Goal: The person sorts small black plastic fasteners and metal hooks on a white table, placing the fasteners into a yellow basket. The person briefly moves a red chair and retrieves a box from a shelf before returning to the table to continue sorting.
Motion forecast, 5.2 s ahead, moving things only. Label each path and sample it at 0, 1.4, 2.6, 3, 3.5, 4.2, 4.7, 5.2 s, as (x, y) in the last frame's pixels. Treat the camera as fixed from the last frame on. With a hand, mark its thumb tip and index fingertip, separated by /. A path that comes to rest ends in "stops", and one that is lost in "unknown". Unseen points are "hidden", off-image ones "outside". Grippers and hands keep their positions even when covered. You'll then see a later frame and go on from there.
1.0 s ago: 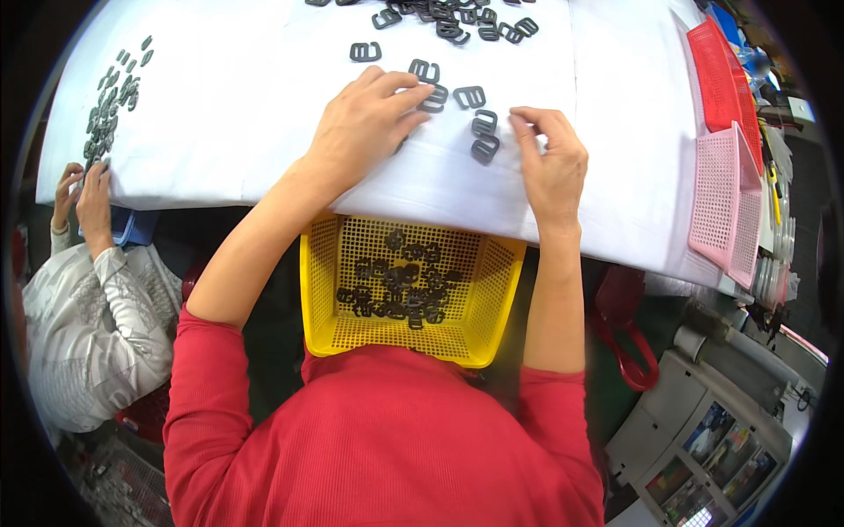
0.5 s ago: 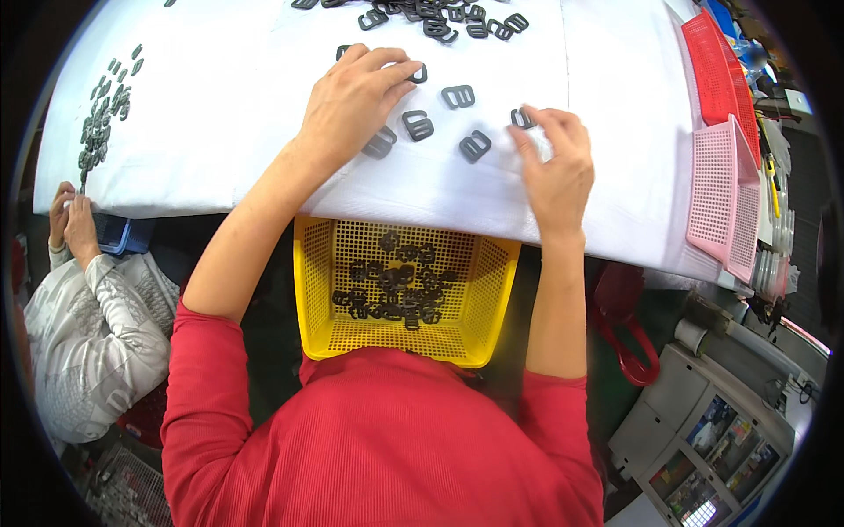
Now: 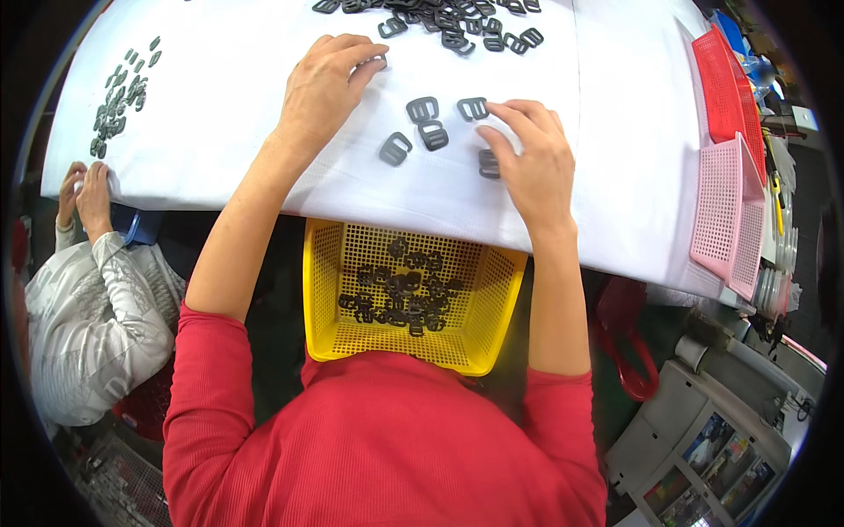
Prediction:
black plastic buckle: hidden hidden (535, 137) (535, 137) (535, 137) (535, 137) (515, 142) hidden
black plastic buckle: (472, 109) (446, 108) (446, 108) (446, 108) (446, 108) (446, 108) hidden hidden
black plastic buckle: (377, 58) (387, 119) (387, 119) (387, 119) (387, 119) (387, 119) (387, 119) hidden
black plastic buckle: hidden hidden (508, 47) (510, 66) (511, 84) (511, 84) hidden hidden
black plastic buckle: hidden (532, 39) (532, 39) (532, 39) (537, 48) (533, 64) hidden hidden
bunch of black plastic buckles: hidden hidden hidden hidden hidden hidden (442, 109) (443, 155)
left hand: (379, 67)/(383, 50) (370, 82)/(374, 57) (422, 64)/(434, 54) (481, 39)/(476, 28) (384, 20)/(390, 13) (357, 45)/(386, 35) (349, 51)/(374, 39) (432, 158)/(441, 115)
right hand: (483, 131)/(492, 112) (475, 71)/(473, 60) (516, 76)/(515, 72) (523, 68)/(515, 61) (546, 49)/(541, 45) (550, 73)/(542, 62) (506, 75)/(485, 60) (446, 156)/(457, 114)

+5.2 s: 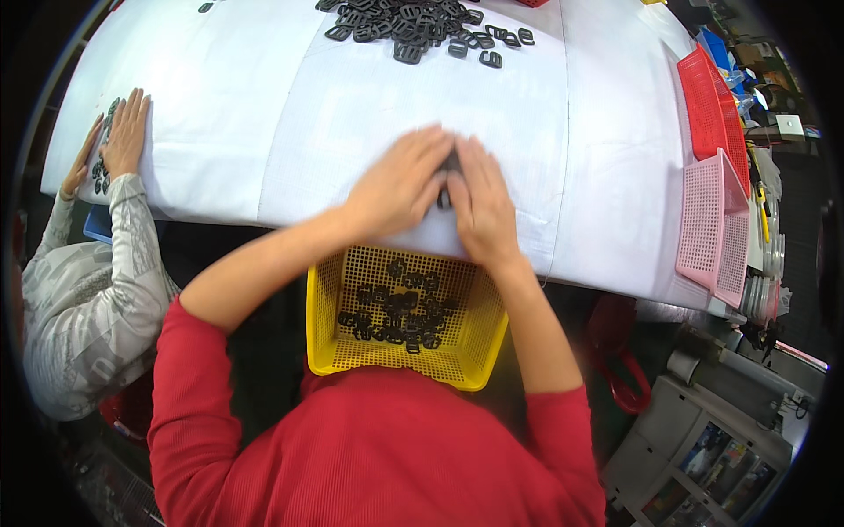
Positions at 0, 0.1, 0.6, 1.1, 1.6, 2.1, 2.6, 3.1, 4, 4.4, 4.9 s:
bunch of black plastic buckles: (448, 178) (444, 236) hidden hidden hidden hidden hidden hidden hidden hidden hidden
black plastic buckle: hidden hidden hidden hidden hidden (447, 71) (455, 77) (494, 89) (513, 107) (518, 107) (529, 109)
left hand: (438, 180)/(448, 141) (429, 240)/(444, 205) (426, 30)/(428, 6) (430, 181)/(458, 157) (410, 100)/(417, 79) (438, 62)/(439, 54) (445, 72)/(451, 75) (471, 82)/(474, 87) (490, 103)/(485, 107) (497, 100)/(491, 105) (509, 96)/(501, 98)
right hand: (451, 179)/(462, 140) (452, 234)/(458, 195) (470, 225)/(464, 209) (519, 179)/(532, 156) (476, 94)/(487, 88) (463, 98)/(478, 67) (467, 87)/(461, 72) (499, 98)/(506, 97) (515, 116)/(525, 117) (521, 113)/(526, 100) (532, 113)/(534, 113)

